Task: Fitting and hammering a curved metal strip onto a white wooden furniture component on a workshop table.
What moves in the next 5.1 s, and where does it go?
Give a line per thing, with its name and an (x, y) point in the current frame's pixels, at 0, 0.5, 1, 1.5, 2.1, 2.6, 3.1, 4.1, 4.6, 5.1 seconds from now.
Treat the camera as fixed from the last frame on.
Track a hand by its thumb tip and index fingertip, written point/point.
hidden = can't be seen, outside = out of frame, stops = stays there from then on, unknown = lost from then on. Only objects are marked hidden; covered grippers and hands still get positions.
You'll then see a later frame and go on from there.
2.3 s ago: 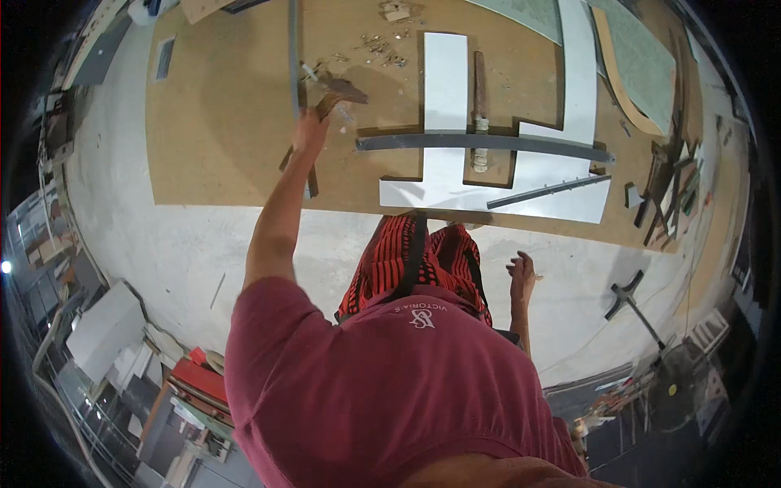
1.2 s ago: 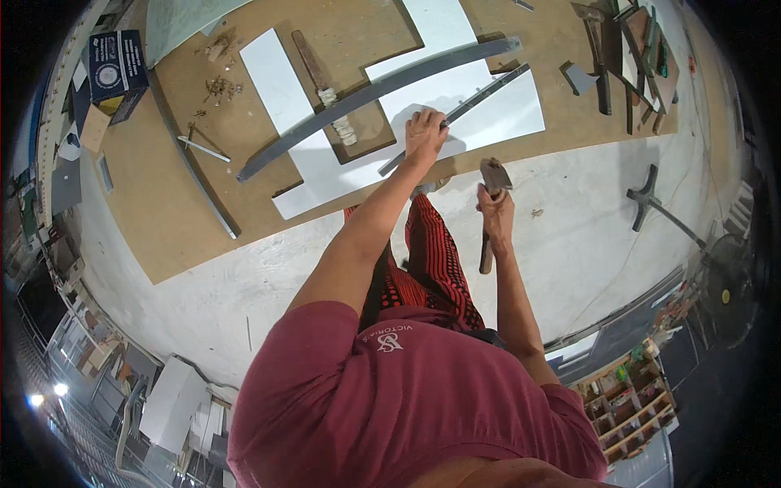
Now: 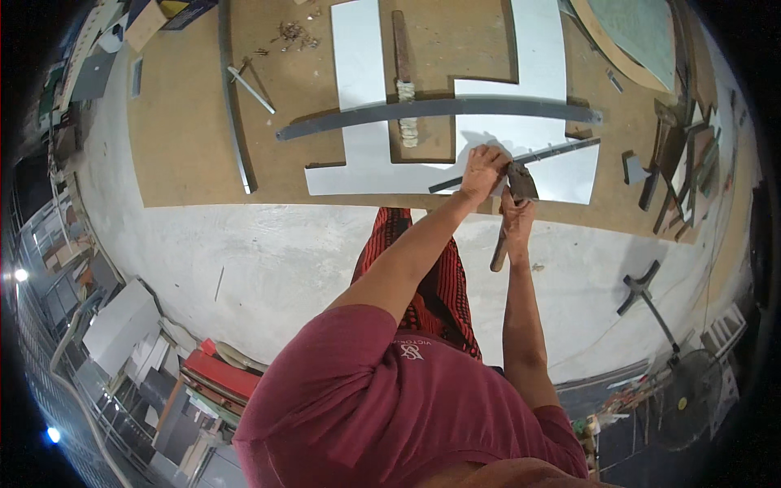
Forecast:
wooden-handled hammer: (514, 205) (509, 248) (474, 274) (467, 273) (477, 298) (480, 300) (491, 279) (493, 216) (491, 213) (480, 264)
left hand: (506, 169)/(507, 163) (400, 93)/(397, 82) (327, 16)/(321, 18) (355, 40)/(357, 35) (482, 170)/(483, 165) (483, 167)/(483, 163) (485, 175)/(486, 175) (485, 177)/(492, 173) (487, 177)/(492, 170) (350, 53)/(351, 48)
right hand: (506, 188)/(506, 200) (503, 230)/(504, 243) (465, 263)/(465, 275) (457, 261)/(460, 270) (472, 286)/(472, 292) (476, 289)/(475, 293) (487, 261)/(485, 273) (485, 197)/(481, 212) (483, 199)/(483, 212) (473, 248)/(475, 256)

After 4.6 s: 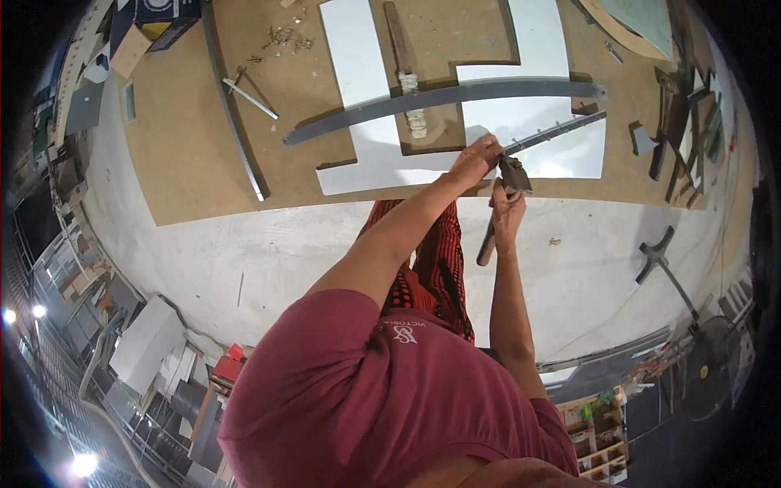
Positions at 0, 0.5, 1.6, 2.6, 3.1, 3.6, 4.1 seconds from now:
wooden-handled hammer: (506, 195) (500, 247) (488, 278) (506, 283) (508, 272) (503, 212) (502, 207)
left hand: (498, 160)/(503, 153) (347, 50)/(347, 45) (441, 140)/(438, 135) (472, 164)/(471, 161) (475, 164)/(474, 161) stops
right hand: (497, 182)/(498, 195) (492, 231)/(493, 238) (480, 268)/(483, 275) (499, 278)/(504, 280) (498, 265)/(505, 268) (487, 200)/(491, 207) (485, 194)/(493, 199)

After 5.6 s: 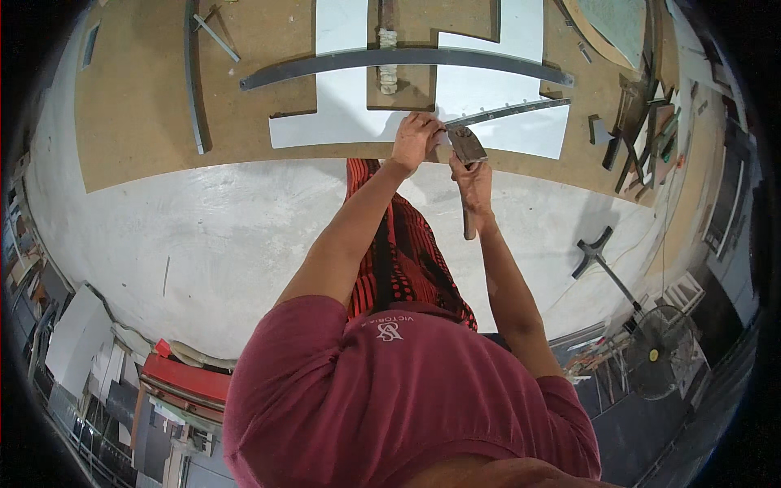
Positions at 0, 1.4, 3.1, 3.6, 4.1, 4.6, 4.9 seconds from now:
wooden-handled hammer: (467, 168) (488, 244) (488, 208) (482, 223) (469, 198) (466, 267) (450, 299)
short dark strip studded with nails: (498, 113) (522, 87) outside outside stops
long green-gray strip: (190, 51) (190, 51) (190, 51) (190, 43) (159, 76) (371, 85) (411, 127)
left hand: (440, 134)/(442, 127) (419, 93)/(423, 76) (313, 51)/(292, 41) (204, 87)/(198, 89) (175, 130)/(179, 142) (276, 164)/(259, 163) (319, 148)/(304, 139)
right hand: (450, 154)/(455, 162) (479, 237)/(479, 240) (474, 206)/(476, 209) (470, 228)/(474, 231) (458, 204)/(462, 205) (460, 271)/(463, 273) (442, 303)/(442, 306)

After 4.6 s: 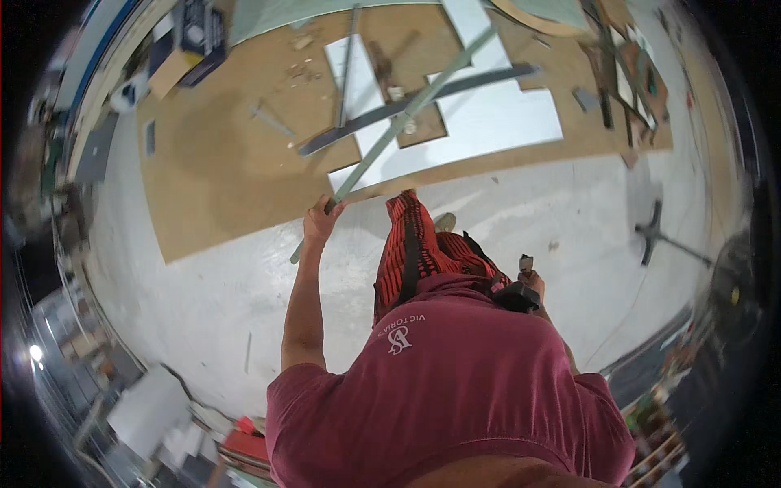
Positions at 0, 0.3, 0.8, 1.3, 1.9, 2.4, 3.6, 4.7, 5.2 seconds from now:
wooden-handled hammer: (526, 270) (521, 307) (511, 298) (512, 293) hidden hidden (494, 270) (524, 270) (512, 270)
long green-gray strip: (397, 126) (436, 152) (437, 135) (440, 134) (445, 133) (452, 138) stops
left hand: (343, 202)/(330, 205) (374, 188)/(361, 185) (381, 152)/(377, 145) (416, 152)/(419, 136) (428, 141)/(435, 132) (385, 125)/(379, 116) (364, 98)/(364, 96) (536, 122)/(533, 119) (535, 121)/(534, 118)
right hand: (521, 274)/(526, 277) (514, 311)/(516, 316) (515, 302)/(519, 307) (522, 289)/(528, 292) (517, 277)/(523, 280) (501, 249)/(509, 250) (484, 272)/(491, 278) (518, 266)/(512, 272) (508, 264)/(500, 270)

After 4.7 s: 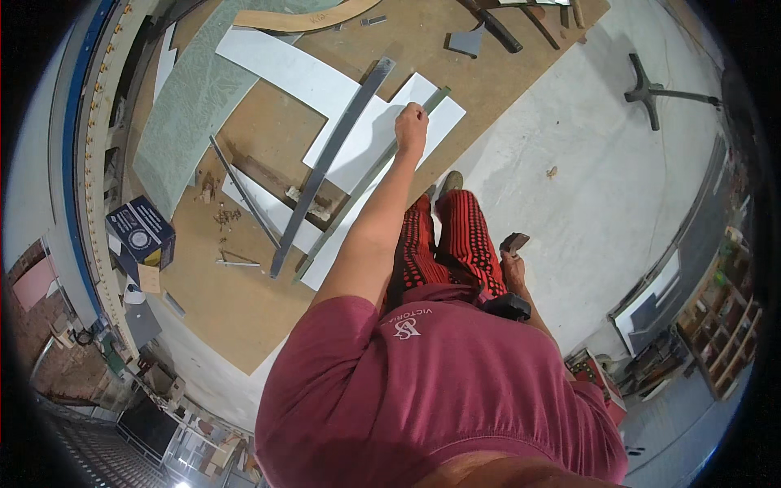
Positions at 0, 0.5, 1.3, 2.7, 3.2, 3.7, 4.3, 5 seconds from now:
wooden-handled hammer: (511, 250) (501, 255) (502, 227) (461, 135) (461, 132) (467, 137) (460, 135) (500, 181)
long green-gray strip: (369, 178) (369, 178) (369, 178) (372, 182) (365, 189) stops
left hand: (424, 113)/(421, 112) (425, 112)/(420, 110) (429, 115)/(425, 112) (431, 116)/(428, 110) (439, 110)/(436, 107) (439, 111)/(439, 106) (440, 113)/(442, 111) (221, 217)/(223, 215)
right hand: (502, 252)/(501, 257) (493, 254)/(490, 260) (492, 220)/(497, 223) (442, 130)/(456, 141) (445, 123)/(458, 132) (451, 129)/(459, 138) (449, 132)/(459, 140) (525, 210)/(532, 214)

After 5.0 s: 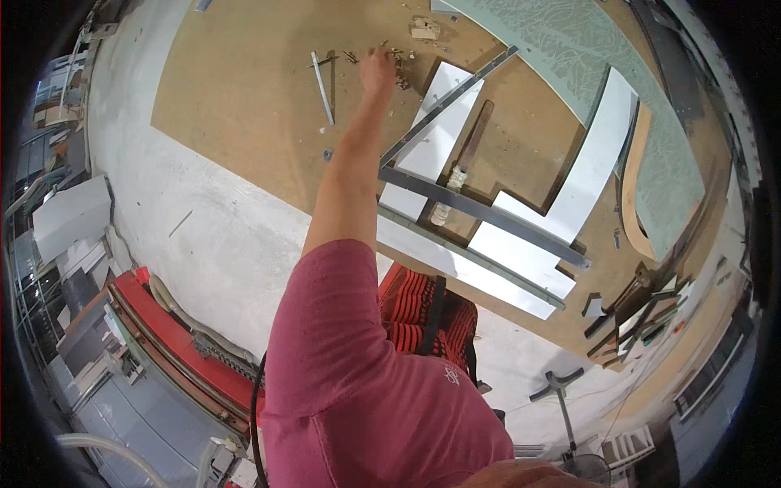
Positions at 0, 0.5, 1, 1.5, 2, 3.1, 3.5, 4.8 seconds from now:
wooden-handled hammer: (500, 357) (478, 374) (468, 374) (466, 373) (451, 359) (427, 385) (424, 386) (532, 327)
left hand: (390, 54)/(391, 55) (417, 43)/(415, 37) (373, 53)/(376, 56) (419, 49)/(408, 51) (467, 159)/(467, 162) (534, 273)/(528, 267) (533, 272)/(529, 267) (530, 286)/(531, 283)
right hand: (478, 372)/(474, 376) (470, 371)/(468, 372) (458, 372)/(458, 375) (460, 369)/(456, 373) (445, 360)/(445, 363) (422, 383)/(421, 385) (420, 384)/(419, 385) (533, 313)/(529, 319)

